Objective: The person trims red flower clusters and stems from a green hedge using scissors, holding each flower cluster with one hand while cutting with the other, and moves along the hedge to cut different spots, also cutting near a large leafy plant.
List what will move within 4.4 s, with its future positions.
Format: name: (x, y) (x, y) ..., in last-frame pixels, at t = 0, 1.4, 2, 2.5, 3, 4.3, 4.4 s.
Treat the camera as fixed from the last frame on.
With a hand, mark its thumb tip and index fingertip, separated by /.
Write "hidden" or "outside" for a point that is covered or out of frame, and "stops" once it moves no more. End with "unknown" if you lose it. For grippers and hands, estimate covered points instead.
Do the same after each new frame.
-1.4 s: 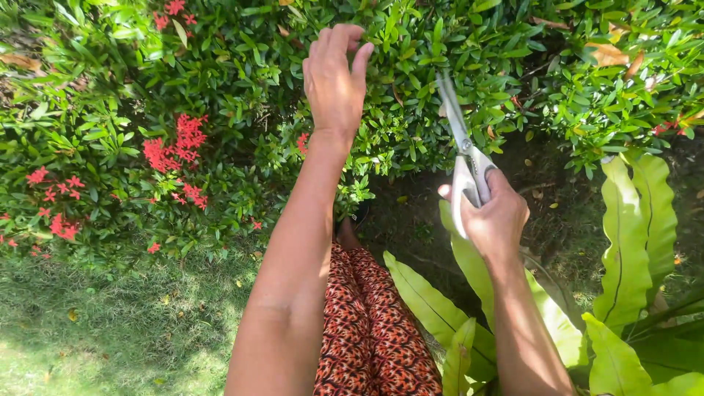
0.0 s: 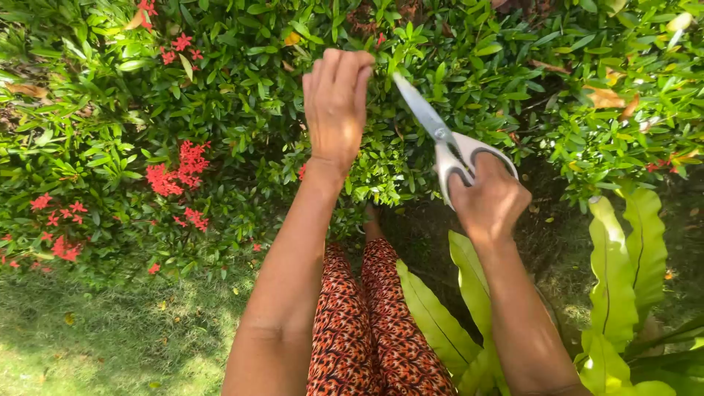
white-handled scissors: (442, 134) (494, 65) (483, 21) (503, 81) (569, 130) (584, 64) (580, 67)
left hand: (369, 69)/(366, 60) (424, 16)/outside outside (463, 30)/outside (483, 80)/(495, 47) outside outside
right hand: (456, 167)/(474, 168) (509, 109)/(532, 105) (496, 65)/(527, 57) (513, 116)/(533, 115) (555, 158)/(577, 152) (580, 110)/(610, 110) (573, 114)/(606, 111)

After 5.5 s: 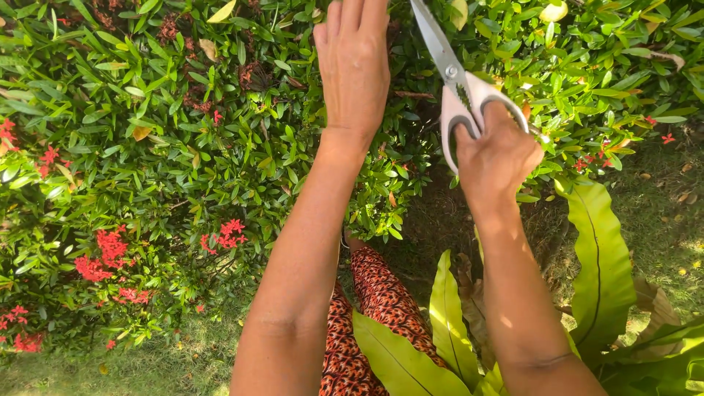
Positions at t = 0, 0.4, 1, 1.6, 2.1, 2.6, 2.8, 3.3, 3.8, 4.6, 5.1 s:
white-handled scissors: (452, 74) (579, 140) (563, 169) (548, 180) (520, 219) (506, 195) (509, 196) (503, 225) (489, 200) (568, 179) (562, 156)
left hand: (379, 25)/outside (421, 97)/(423, 78) (493, 125)/(491, 106) (457, 146)/(463, 118) (467, 145)/(473, 131) (459, 140)/(464, 113) (456, 141)/(461, 114) (458, 146)/(458, 130) (454, 154)/(473, 123) (447, 205)/(462, 188) (380, 240)/(385, 218)
right hand: (461, 121)/(481, 119) (544, 174)/(550, 174) (532, 195)/(554, 231) (536, 212)/(537, 204) (500, 242)/(532, 229) (493, 227)/(520, 232) (514, 233)/(527, 243) (496, 249)/(528, 257) (487, 228)/(518, 237) (543, 208)/(568, 222) (545, 201)/(560, 216)

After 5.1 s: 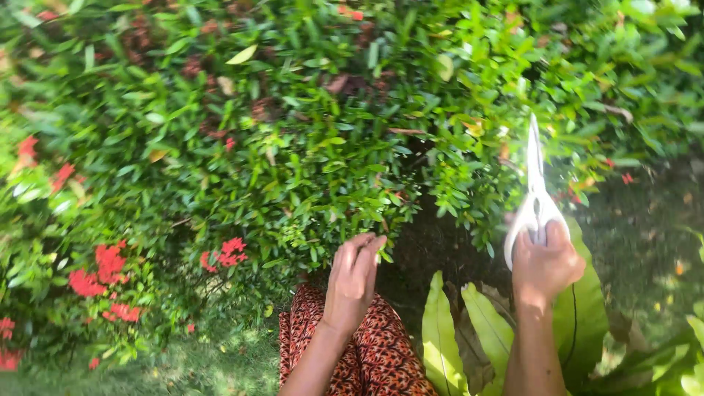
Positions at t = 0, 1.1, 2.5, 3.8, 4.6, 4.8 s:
white-handled scissors: (537, 187) (400, 189) (439, 183) (661, 161) (649, 140) (702, 133)
left hand: (374, 257)/(379, 236) (297, 229)/(286, 210) (301, 235)/(292, 226) (492, 190)/(494, 160) (553, 162)/(562, 126) (565, 151)/(577, 118)
right hand: (523, 227)/(536, 240) (418, 222)/(429, 221) (443, 222)/(455, 217) (638, 195)/(651, 209) (653, 180)/(671, 185) (693, 173)/outside

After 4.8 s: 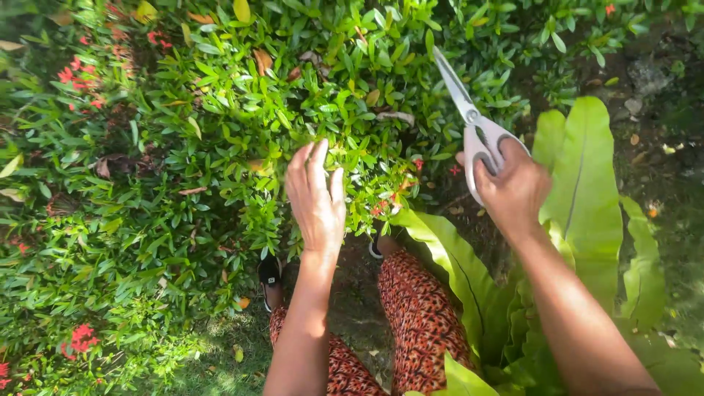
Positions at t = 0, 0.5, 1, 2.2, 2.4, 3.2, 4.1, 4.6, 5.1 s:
white-handled scissors: (472, 117) (411, 128) (431, 108) (579, 102) (612, 99) (548, 126) (491, 127) (504, 111) (503, 71)
oval orange-brown leaf: (373, 98) (373, 98) (373, 98) (352, 93) (344, 92) (381, 91) (383, 93) (429, 80) (481, 113)
left hand: (340, 170)/(320, 142) (332, 147)/(330, 138) (317, 68)/(308, 47) (377, 133)/(365, 87) (367, 127)/(359, 84) (389, 102)/(396, 83) (391, 110)/(397, 89) (408, 104)/(407, 72) (478, 176)/(482, 162)
right hand: (477, 158)/(493, 153) (426, 160)/(452, 149) (448, 145)/(467, 144) (578, 137)/(592, 145) (608, 135)/(612, 135) (561, 156)/(582, 149) (508, 159)/(533, 149) (498, 150)/(528, 125) (496, 118)/(527, 103)

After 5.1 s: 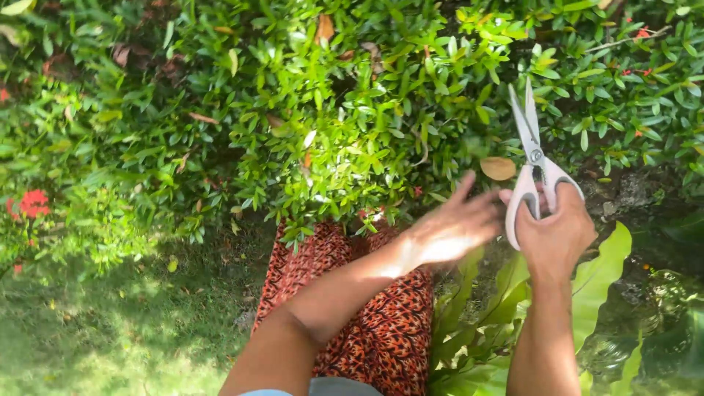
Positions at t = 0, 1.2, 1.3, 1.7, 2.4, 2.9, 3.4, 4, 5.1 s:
white-handled scissors: (536, 156) (559, 177) (567, 177) (593, 181) (580, 162) (589, 151) (564, 115) (580, 135) (553, 133)
left hand: (469, 228)/(477, 217) (519, 116)/(551, 27) (521, 112)/(558, 40) (530, 124)/(558, 91) (564, 129)/(579, 120) (529, 109)/(537, 91) (526, 103)/(526, 95) (511, 102)/(515, 86) (532, 92)/(536, 69)
right hand: (509, 191)/(539, 192) (546, 208)/(577, 213) (554, 209)/(586, 216) (581, 215)/(604, 213) (582, 202)/(620, 187) (575, 188)/(621, 184) (558, 155)/(593, 156) (575, 172)/(596, 167) (553, 166)/(594, 154)

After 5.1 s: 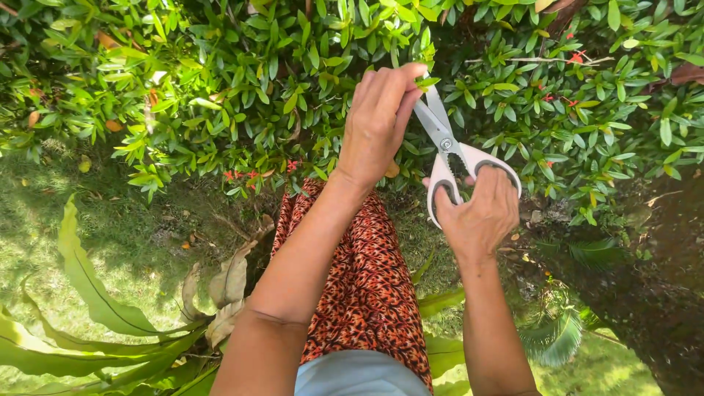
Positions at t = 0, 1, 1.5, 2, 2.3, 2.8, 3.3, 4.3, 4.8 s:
white-handled scissors: (447, 144) (433, 192) (437, 234) (450, 253) (465, 251) (483, 234) (545, 221) (564, 203) (538, 242)
oval orange-brown leaf: (392, 169) (392, 169) (377, 186) (206, 106) (203, 96) (203, 96) (203, 96) (203, 96) hidden
left hand: (416, 94)/(418, 67) (332, 150)/(339, 137) (359, 183)/(369, 176) (216, 141)/(181, 105) (297, 161)/(299, 152) (413, 177)/(420, 158) (544, 172)/(549, 151) (525, 163)/(534, 151) (518, 177)/(516, 175)
right hand: (436, 179)/(474, 181) (410, 225)/(414, 216) (416, 263)/(419, 261) (427, 268)/(423, 279) (440, 264)/(439, 269) (473, 257)/(490, 260) (527, 242)/(556, 251) (562, 234)/(577, 241) (543, 268)/(550, 269)

